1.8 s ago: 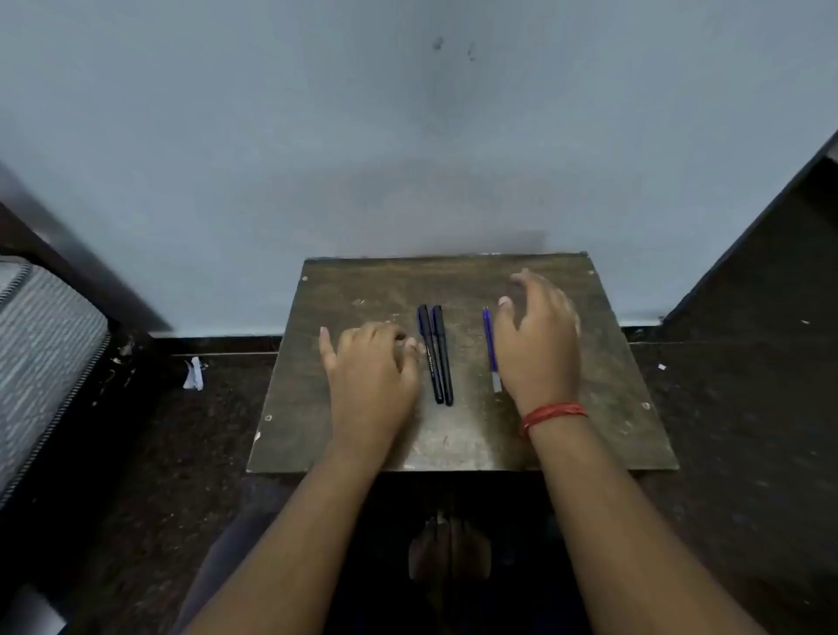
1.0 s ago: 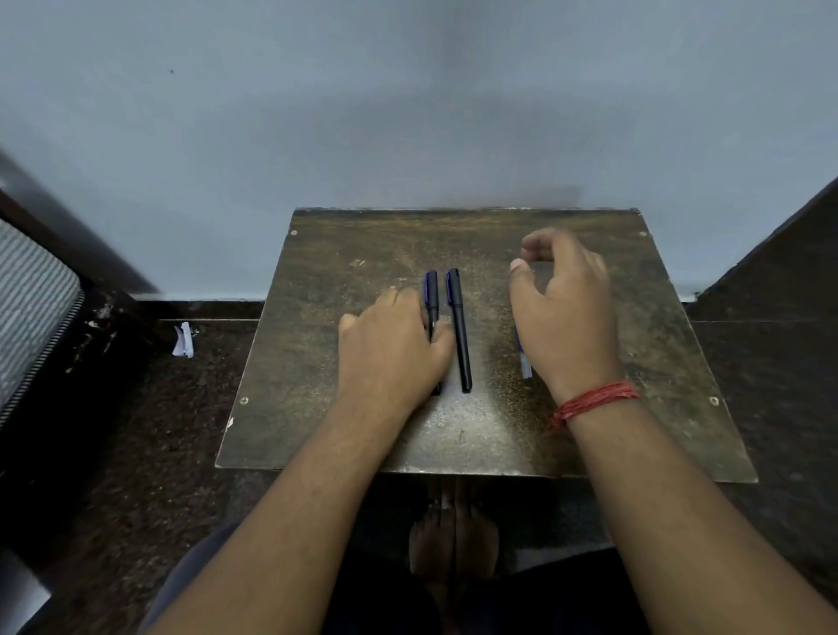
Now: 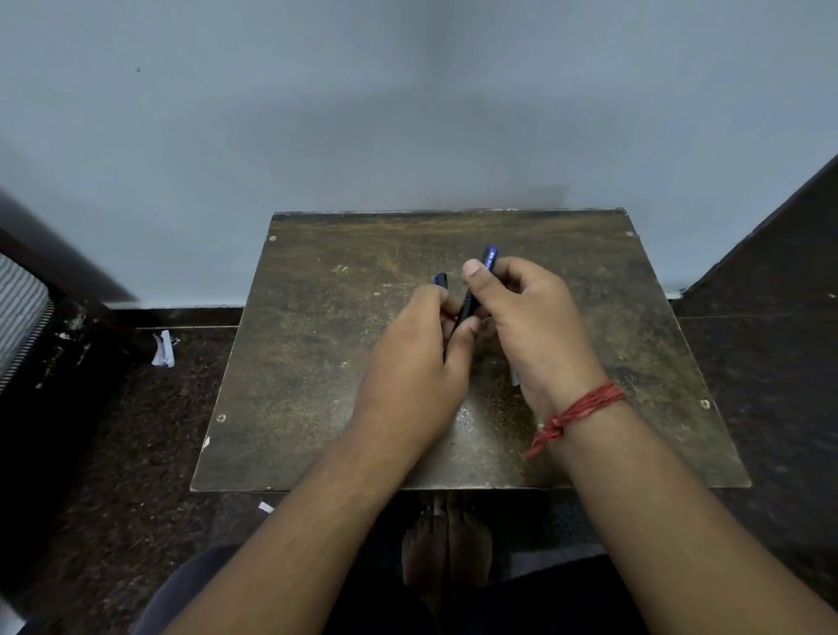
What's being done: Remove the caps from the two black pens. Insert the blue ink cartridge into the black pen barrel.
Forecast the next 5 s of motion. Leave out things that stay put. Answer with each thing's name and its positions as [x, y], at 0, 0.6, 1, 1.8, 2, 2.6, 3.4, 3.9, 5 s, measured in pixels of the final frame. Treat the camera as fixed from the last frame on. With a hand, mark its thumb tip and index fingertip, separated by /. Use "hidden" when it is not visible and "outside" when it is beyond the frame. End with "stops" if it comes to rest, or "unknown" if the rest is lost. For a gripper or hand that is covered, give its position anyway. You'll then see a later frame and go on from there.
black pen: [461, 318] [464, 303] [469, 320] [434, 300] [438, 304] [461, 311] stops
black pen cap with blue clip: [484, 266] [485, 268] [586, 227] [549, 306] hidden hidden hidden hidden hidden
black and blue pen grip section: hidden hidden [483, 299] [445, 277] [449, 278] [476, 286] [466, 280] [469, 285] [470, 289]
left hand: [472, 319]/[461, 321] [462, 297]/[481, 327] [460, 319]/[483, 350] [422, 299]/[451, 322] [425, 301]/[454, 321] [455, 306]/[481, 336] [441, 304]/[467, 332] [446, 306]/[472, 336] [446, 307]/[474, 336]
right hand: [469, 263]/[468, 294] [476, 271]/[466, 274] [582, 225]/[567, 224] [555, 271]/[567, 285] [508, 252]/[508, 275] [462, 279]/[467, 284] [458, 276]/[468, 282] [466, 268]/[476, 277] [465, 273]/[475, 280]

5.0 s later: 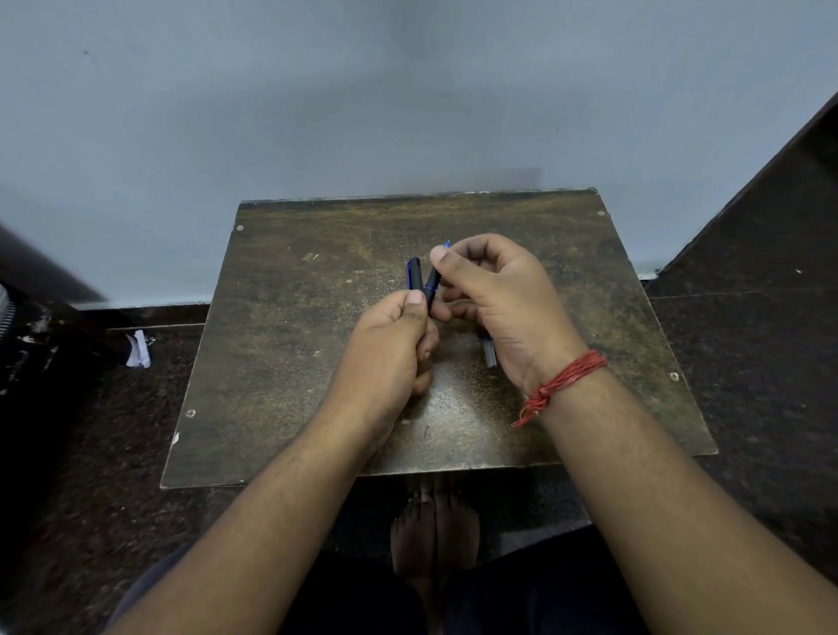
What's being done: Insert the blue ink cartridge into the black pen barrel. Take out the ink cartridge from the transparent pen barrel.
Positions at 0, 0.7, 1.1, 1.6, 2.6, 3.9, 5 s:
black and blue pen grip section: [437, 270] [442, 267] [441, 269] [441, 267] [507, 224] [523, 335] [523, 335]
blue ink cartridge: hidden hidden hidden hidden [450, 284] [435, 270] [578, 277]
left hand: [417, 290]/[446, 319] [419, 292]/[448, 319] [419, 291]/[448, 319] [420, 291]/[447, 319] [432, 294]/[465, 308] [415, 288]/[450, 308] [422, 291]/[455, 316]
right hand: [435, 255]/[446, 262] [440, 260]/[435, 261] [434, 261]/[444, 261] [433, 263]/[447, 262] [513, 214]/[506, 211] [482, 244]/[490, 269] [573, 232]/[568, 247]

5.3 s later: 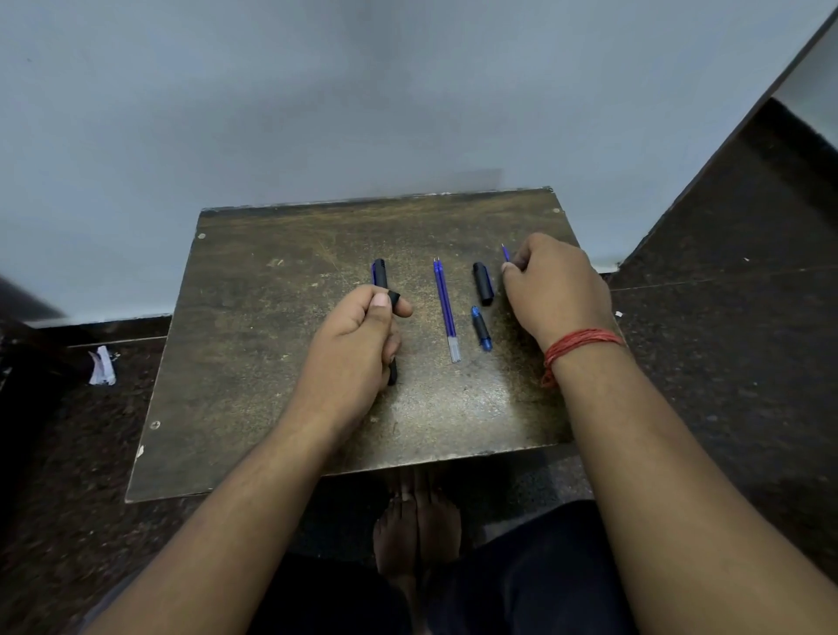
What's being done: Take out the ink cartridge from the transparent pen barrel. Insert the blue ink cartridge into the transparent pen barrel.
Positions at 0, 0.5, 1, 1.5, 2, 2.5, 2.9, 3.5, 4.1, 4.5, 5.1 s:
black pen: [393, 299] [393, 299] [387, 295] [387, 293] [386, 295] [382, 292] [381, 292] [386, 324] stops
blue ink cartridge: [512, 271] [506, 273] [509, 281] [513, 290] [518, 300] [518, 300] [518, 300] hidden hidden hidden hidden
blue ink cartridge: [448, 309] [448, 309] [447, 310] [449, 310] [440, 294] [401, 282] [401, 277] [439, 239] [401, 274] [398, 275] [395, 286]
blue ink cartridge: [444, 309] [444, 309] [444, 309] [432, 312] [400, 359] stops
left hand: [381, 292]/[412, 315] [383, 291]/[414, 313] [378, 286]/[410, 308] [380, 284]/[410, 307] [379, 284]/[409, 307] [372, 285]/[408, 284] [368, 285]/[401, 285] [386, 294]/[411, 311] stops
right hand: [511, 256]/[518, 262] [509, 262]/[519, 265] [447, 276]/[454, 276] [456, 285]/[459, 289] [446, 291]/[461, 299] [402, 269]/[405, 284] [400, 275]/[393, 271] [439, 234]/[442, 231] [415, 242]/[419, 250] [403, 245]/[405, 263] [394, 267]/[395, 279]

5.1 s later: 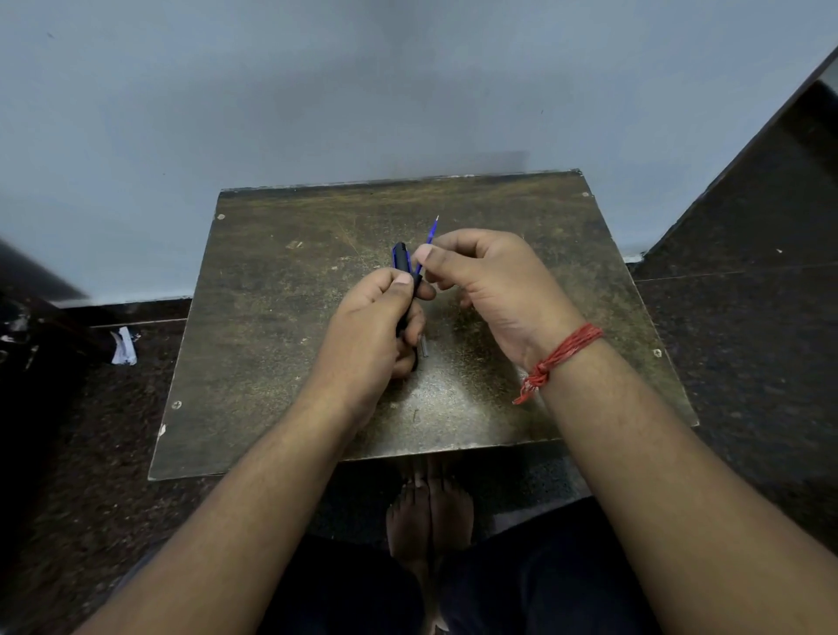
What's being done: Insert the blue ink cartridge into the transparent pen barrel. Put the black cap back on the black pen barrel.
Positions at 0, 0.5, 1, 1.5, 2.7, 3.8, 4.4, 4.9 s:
black pen: [407, 308] [399, 305] [402, 306] [421, 307] [421, 296] [427, 291] [423, 286] [423, 285]
black and blue pen grip section: hidden [508, 315] [469, 264] [485, 214] [438, 246] [441, 258] [435, 254] [434, 255]
left hand: [403, 273]/[429, 295] [393, 272]/[422, 292] [401, 272]/[427, 292] [416, 277]/[443, 302] [415, 276]/[441, 300] [419, 278]/[443, 303] [415, 273]/[439, 298] [414, 272]/[437, 296]
right hand: [417, 249]/[419, 262] [495, 271]/[510, 277] [468, 265]/[485, 277] [494, 204]/[491, 209] [445, 237]/[442, 240] [435, 254]/[446, 259] [443, 239]/[433, 232] [443, 227]/[443, 236]

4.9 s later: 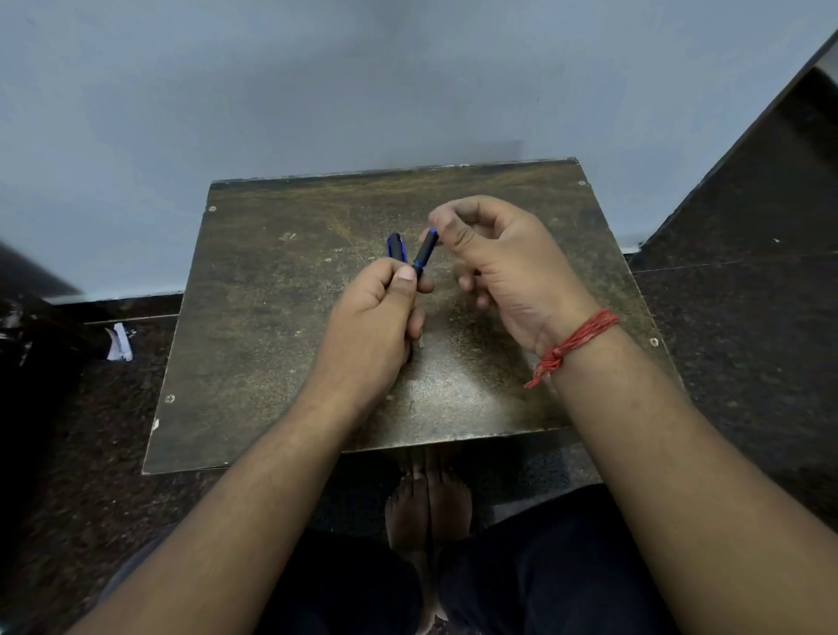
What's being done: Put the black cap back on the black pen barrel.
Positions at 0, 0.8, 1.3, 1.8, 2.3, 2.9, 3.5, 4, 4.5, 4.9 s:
black pen cap with blue clip: hidden hidden hidden hidden hidden hidden hidden [491, 253] [472, 229] [483, 206]
left hand: [408, 262]/[432, 287] [408, 261]/[432, 288] [409, 262]/[432, 290] [408, 261]/[430, 287] [405, 260]/[430, 285] [417, 263]/[429, 288] [407, 271]/[414, 290] [400, 268]/[409, 290] [405, 269]/[414, 290] [420, 281]/[429, 298]
right hand: [438, 216]/[438, 226] [430, 236]/[429, 234] [429, 236]/[428, 236] [434, 240]/[422, 226] [433, 233]/[421, 226] [426, 232]/[447, 239] [429, 223]/[436, 233] [486, 253]/[497, 240] [479, 229]/[463, 204] [492, 204]/[493, 187]

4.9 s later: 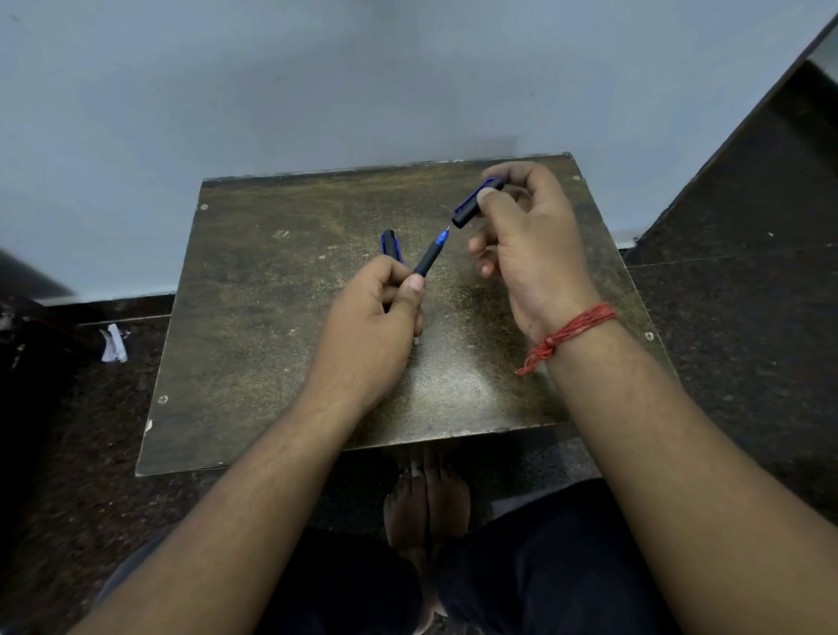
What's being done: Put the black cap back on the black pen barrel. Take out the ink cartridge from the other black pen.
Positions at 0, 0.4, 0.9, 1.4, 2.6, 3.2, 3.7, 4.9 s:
black pen: [418, 275] [405, 273] [393, 262] [396, 269] [503, 290] [503, 290] hidden hidden
black pen: [392, 255] [392, 255] [392, 255] hidden [396, 291] [370, 276] [420, 268] [374, 257]
black pen cap with blue clip: [477, 202] [425, 237] [404, 220] [416, 221] [486, 243] hidden hidden hidden
black pen cap with blue clip: [390, 245] [390, 245] [390, 245] [390, 245] [391, 250] [377, 233] [436, 218] [455, 251]
left hand: [414, 278]/[423, 294] [404, 271]/[411, 291] [389, 258]/[398, 278] [402, 273]/[406, 272] [403, 288]/[384, 297] [371, 269]/[362, 290] [418, 278]/[410, 285] [366, 248]/[384, 271]
right hand: [486, 199]/[487, 182] [429, 228]/[427, 216] [401, 230]/[403, 193] [388, 242]/[410, 260] [497, 202]/[506, 189] [475, 209]/[483, 200] [416, 227]/[420, 236] [443, 250]/[466, 235]

